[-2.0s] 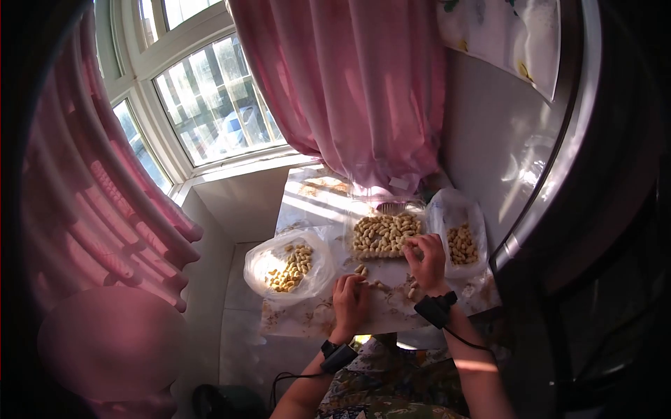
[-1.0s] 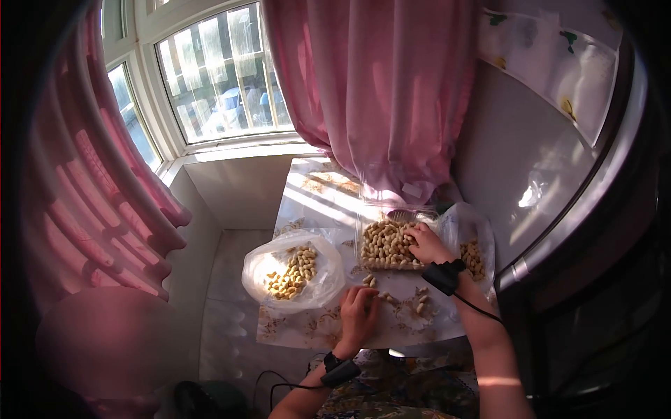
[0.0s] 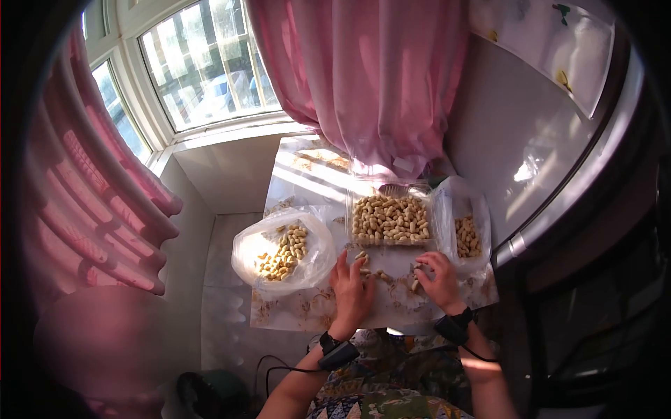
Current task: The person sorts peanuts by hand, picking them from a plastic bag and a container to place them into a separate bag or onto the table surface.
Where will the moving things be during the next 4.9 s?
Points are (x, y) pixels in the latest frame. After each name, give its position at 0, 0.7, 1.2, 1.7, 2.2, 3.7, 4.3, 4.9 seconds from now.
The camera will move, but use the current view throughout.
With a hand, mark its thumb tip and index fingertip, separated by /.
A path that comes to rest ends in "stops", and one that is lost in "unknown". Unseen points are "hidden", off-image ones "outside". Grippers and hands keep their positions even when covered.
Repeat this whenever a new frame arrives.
small bunch of peanuts in shells: (386, 277) (370, 281) (364, 286) (370, 280) (372, 280) stops
left hand: (369, 277)/(363, 261) (351, 273)/(354, 262) stops
right hand: (417, 271)/(418, 260) (371, 285)/(381, 252) (356, 292)/(355, 277) (381, 280)/(380, 271) (379, 286)/(379, 272) (372, 285)/(373, 271) (383, 275)/(384, 267) (378, 267)/(383, 266)

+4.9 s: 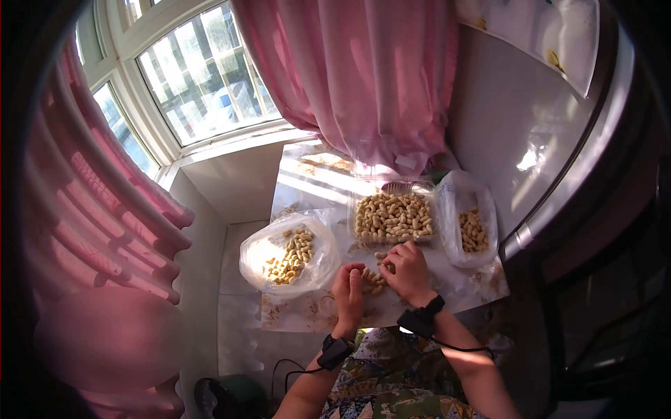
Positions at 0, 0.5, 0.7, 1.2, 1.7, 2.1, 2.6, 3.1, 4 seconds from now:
right hand: (383, 266)/(387, 265) (402, 251)/(404, 245) (393, 273)/(393, 263) (376, 272)/(379, 258) (393, 269)/(394, 256) (389, 278)/(389, 261) (395, 271)/(397, 266) (413, 267)/(406, 260) (411, 271)/(417, 265)

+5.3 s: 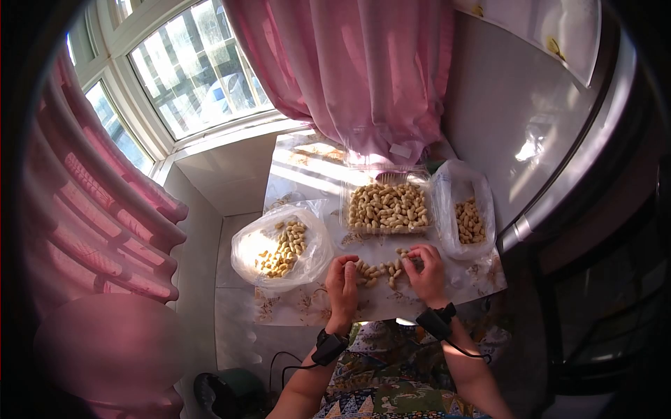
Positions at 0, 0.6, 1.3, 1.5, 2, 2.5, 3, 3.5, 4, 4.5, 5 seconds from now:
peanut in shell: (405, 255) (419, 215) hidden hidden hidden hidden hidden hidden hidden hidden hidden
right hand: (406, 260)/(411, 257) (417, 223)/(420, 219) (403, 259)/(402, 252) (406, 259)/(406, 251) (409, 259)/(412, 254) stops

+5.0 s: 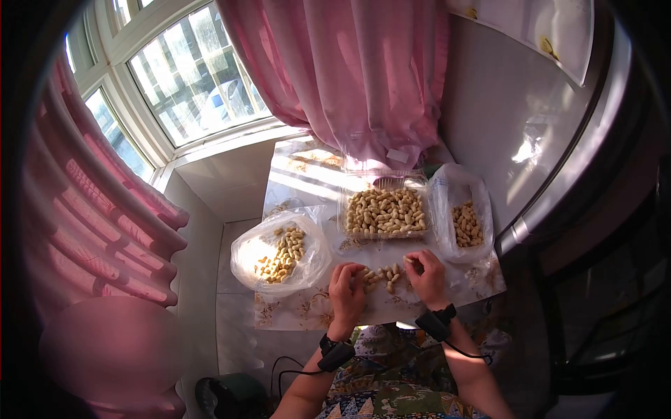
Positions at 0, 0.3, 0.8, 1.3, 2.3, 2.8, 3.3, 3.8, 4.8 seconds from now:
peanut in shell: (407, 260) (402, 267) (384, 272) (400, 264) (401, 259) (402, 258) (404, 256) (402, 257) (404, 265)
left hand: (360, 273)/(361, 268) (368, 274)/(367, 272) (379, 282)/(378, 277) (375, 277)/(370, 274) stops
right hand: (406, 262)/(409, 258) (396, 271)/(401, 262) (388, 286)/(387, 276) (399, 268)/(401, 262) (404, 262)/(407, 256) (404, 262)/(408, 256) (404, 261)/(407, 257) (403, 263)/(407, 257) (402, 270)/(403, 264)

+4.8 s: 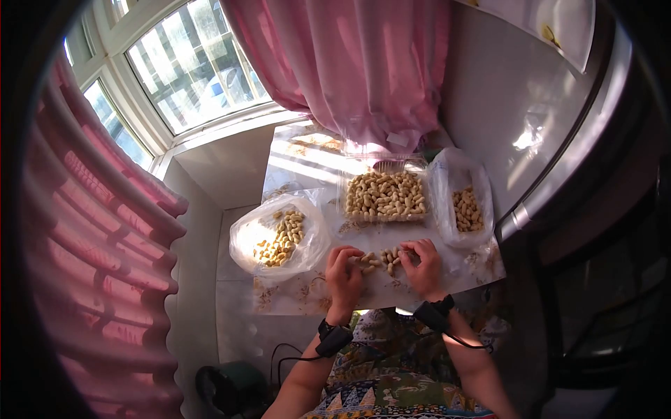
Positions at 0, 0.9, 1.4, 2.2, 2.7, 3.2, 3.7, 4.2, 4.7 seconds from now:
small bunch of peanuts in shells: (381, 261) (360, 264) (363, 262) (372, 268) (395, 245) stops
peanut in shell: hidden hidden hidden hidden (364, 270) (375, 249) (379, 252) stops
left hand: (351, 264)/(357, 254) (346, 255)/(347, 251) (359, 260)/(355, 254) (361, 265)/(358, 262) (361, 277)/(357, 263) (375, 251)/(368, 246) (376, 253)/(375, 249) stops
right hand: (402, 253)/(403, 247) (369, 264)/(363, 251) (370, 265)/(366, 254) (380, 265)/(379, 257) (377, 278)/(375, 270) (387, 253)/(386, 245) stops

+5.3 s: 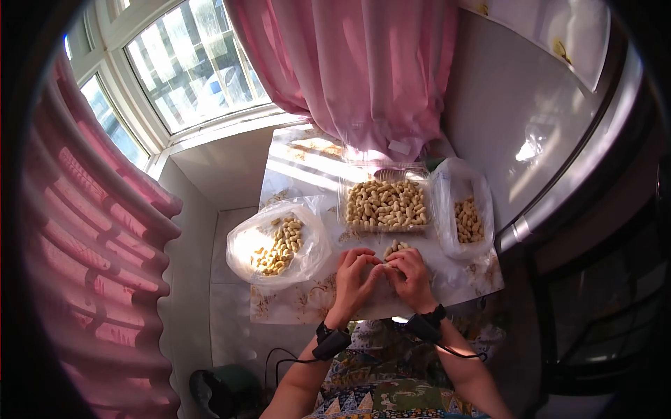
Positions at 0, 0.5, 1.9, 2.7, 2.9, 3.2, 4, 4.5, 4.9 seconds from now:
right hand: (384, 269)/(389, 265) (383, 268)/(387, 264) (408, 221)/(410, 210) (383, 272)/(382, 263) (385, 269)/(383, 262) stops

